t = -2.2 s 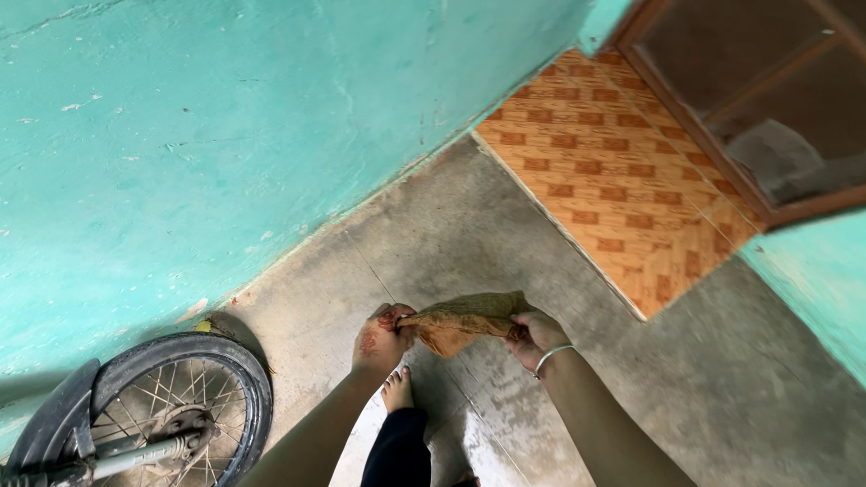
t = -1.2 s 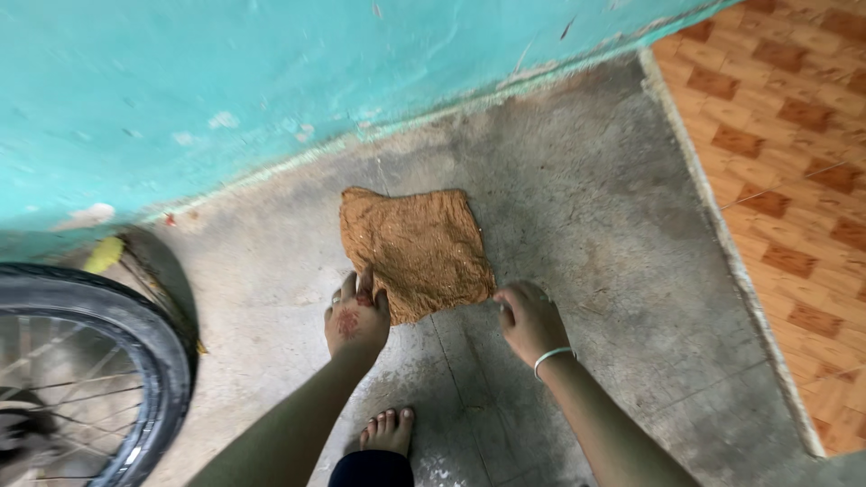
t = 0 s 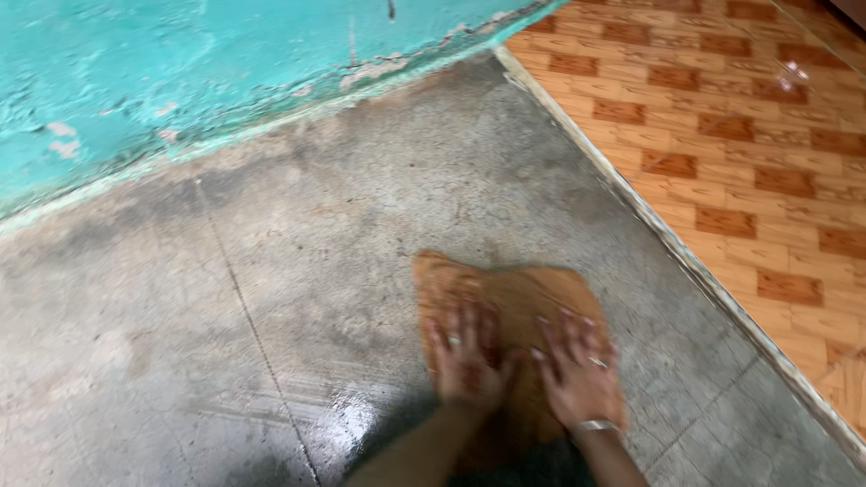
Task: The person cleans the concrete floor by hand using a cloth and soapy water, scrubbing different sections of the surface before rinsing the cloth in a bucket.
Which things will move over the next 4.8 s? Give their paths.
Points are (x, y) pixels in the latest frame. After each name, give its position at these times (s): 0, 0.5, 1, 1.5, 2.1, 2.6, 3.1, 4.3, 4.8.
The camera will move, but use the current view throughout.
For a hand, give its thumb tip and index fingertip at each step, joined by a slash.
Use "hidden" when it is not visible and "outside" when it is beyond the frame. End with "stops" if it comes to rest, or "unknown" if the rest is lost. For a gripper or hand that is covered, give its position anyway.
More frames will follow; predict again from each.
orange-brown cleaning cloth: (520, 352) (546, 341) (307, 263) (336, 178) (542, 192) (629, 329) (460, 274) outside outside
left hand: (520, 357)/(491, 308) (537, 337)/(543, 296) (286, 246)/(273, 201) (329, 167)/(290, 135) (542, 182)/(522, 143) (625, 324)/(630, 279) (453, 258)/(477, 214) outside outside
right hand: (537, 358)/(544, 315) (540, 360)/(575, 333) (290, 294)/(306, 237) (356, 181)/(349, 151) (553, 212)/(561, 181) (619, 357)/(653, 335) (428, 293)/(467, 276) outside outside

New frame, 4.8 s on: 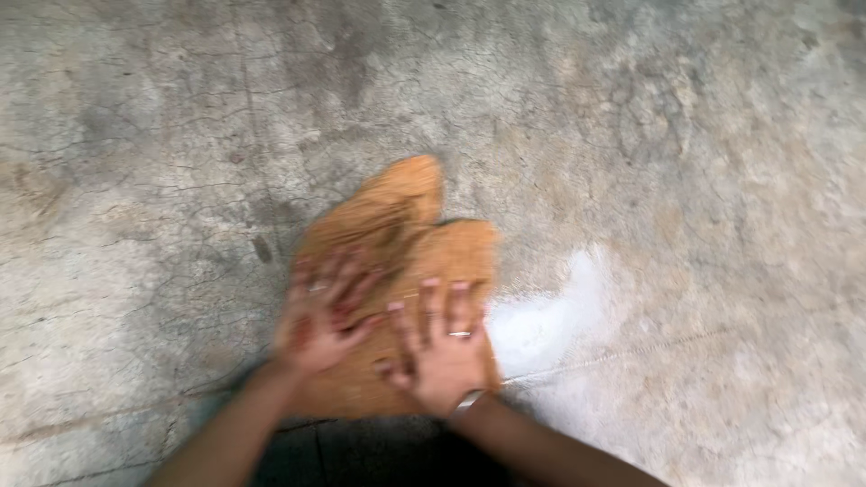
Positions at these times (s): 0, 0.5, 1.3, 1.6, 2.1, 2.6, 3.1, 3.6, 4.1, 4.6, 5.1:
orange-brown cleaning cloth: (392, 304) (197, 257) (545, 58) (595, 90) (568, 189) (265, 338) outside outside outside (304, 447) outside
left hand: (369, 315)/(360, 262) (198, 266)/(123, 240) (546, 60)/(510, 20) (598, 103)/(564, 64) (557, 213)/(546, 165) (251, 355)/(222, 312) outside outside outside (295, 468)/(232, 454) outside
right hand: (381, 364)/(393, 296) (227, 285)/(201, 229) (558, 80)/(560, 33) (606, 123)/(605, 74) (559, 241)/(567, 192) (277, 390)/(245, 329) outside outside outside/(241, 471) (325, 475)/(289, 410) outside

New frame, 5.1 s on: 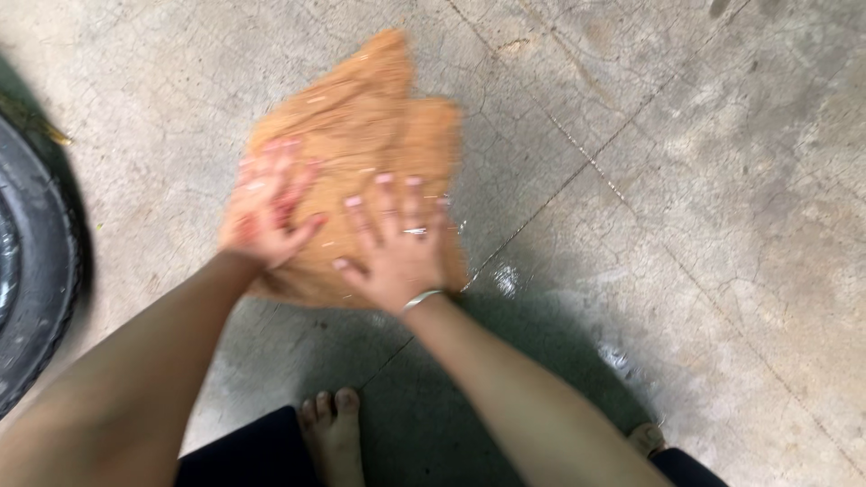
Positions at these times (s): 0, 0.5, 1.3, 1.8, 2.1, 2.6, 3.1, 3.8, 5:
orange-brown cleaning cloth: (349, 189) (332, 122) (712, 151) (637, 129) (532, 64) (487, 62) (515, 160) outside (594, 328)
left hand: (327, 219)/(321, 160) (315, 137)/(272, 81) (687, 177)/(682, 109) (600, 138)/(613, 76) (507, 72)/(510, 7) (468, 69)/outside (484, 195)/(482, 128) outside (589, 374)/(557, 341)
right hand: (338, 261)/(354, 193) (346, 156)/(342, 98) (711, 196)/(745, 136) (602, 169)/(638, 111) (509, 101)/(539, 44) (460, 107)/(493, 54) (507, 240)/(526, 186) outside (612, 360)/(590, 308)

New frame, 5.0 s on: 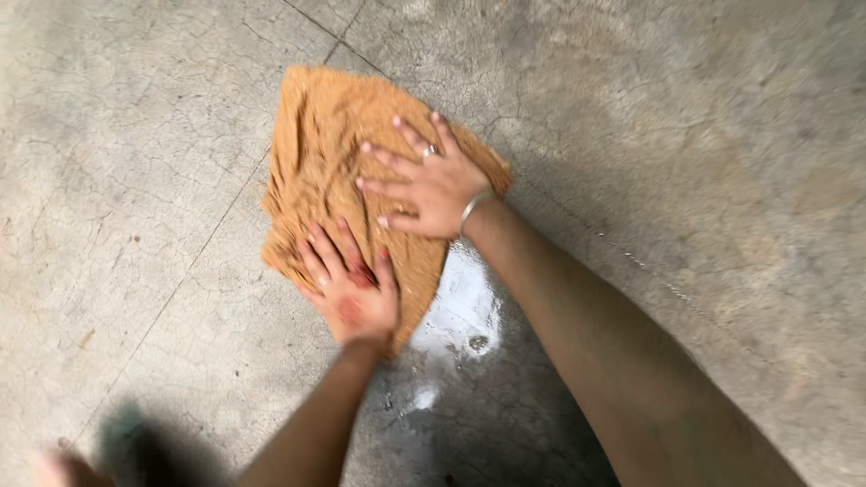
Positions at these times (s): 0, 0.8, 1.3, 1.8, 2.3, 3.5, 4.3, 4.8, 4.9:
orange-brown cleaning cloth: (368, 196) (420, 270) (267, 299) (98, 347) (262, 306) (720, 486) outside outside outside
left hand: (386, 252)/(340, 218) (416, 338)/(402, 279) (243, 337)/(245, 280) (95, 382)/(57, 340) (273, 337)/(239, 279) outside/(715, 441) outside outside outside
right hand: (381, 220)/(360, 176) (444, 320)/(445, 265) (255, 333)/(277, 282) (91, 392)/(88, 351) (286, 343)/(293, 296) outside outside outside outside

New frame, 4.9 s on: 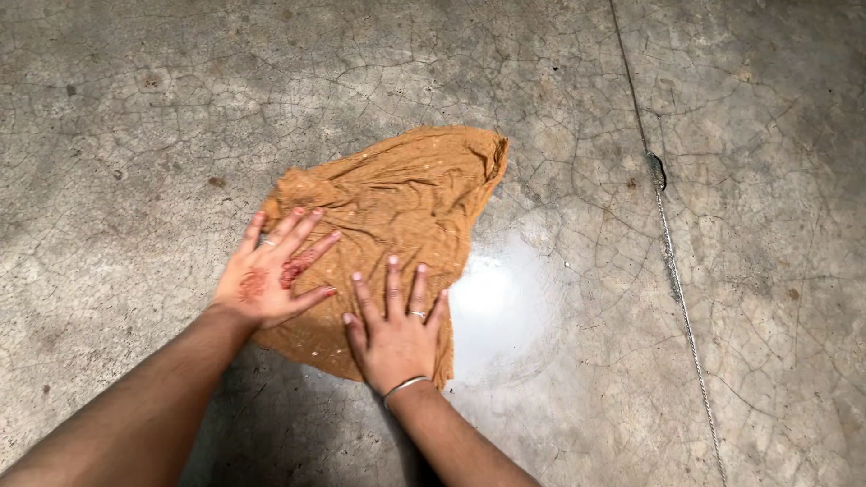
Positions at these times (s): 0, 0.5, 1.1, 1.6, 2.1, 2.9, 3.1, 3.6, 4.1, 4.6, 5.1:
orange-brown cleaning cloth: (379, 254) (366, 157) (585, 126) (637, 206) (608, 282) (585, 299) (592, 310) (587, 311) (579, 306) (493, 290) (401, 305)
left hand: (335, 292)/(340, 230) (355, 178)/(330, 123) (584, 143)/(568, 96) (626, 238)/(625, 188) (579, 335)/(588, 280) (598, 256)/(578, 198) (593, 318)/(569, 254) (579, 290)/(567, 236) (581, 299)/(580, 251) (479, 275)/(486, 223) (390, 307)/(379, 242)
right hand: (345, 316)/(355, 270) (382, 178)/(380, 137) (598, 147)/(607, 114) (642, 251)/(657, 214) (595, 343)/(613, 301) (584, 347)/(600, 303) (585, 345)/(602, 302) (578, 338)/(595, 299) (578, 326)/(590, 287) (483, 313)/(497, 270) (405, 344)/(417, 287)

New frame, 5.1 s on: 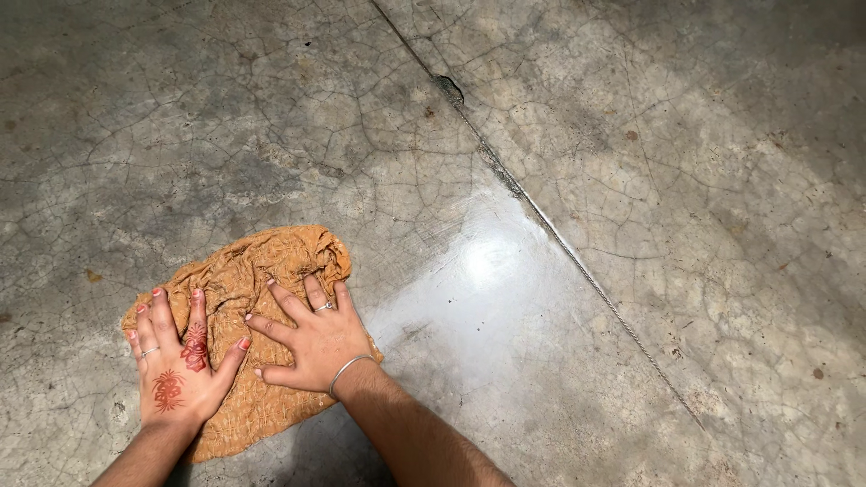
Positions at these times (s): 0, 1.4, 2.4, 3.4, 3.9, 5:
orange-brown cleaning cloth: (249, 338) (557, 283) (296, 325) (473, 145) (525, 151) outside
left hand: (246, 345)/(201, 290) (542, 277)/(535, 227) (282, 337)/(234, 291) (473, 154)/(435, 119) (525, 159)/(496, 123) outside
right hand: (258, 374)/(252, 313) (559, 306)/(575, 259) (311, 346)/(294, 295) (502, 152)/(489, 108) (551, 161)/(541, 117) outside/(222, 460)

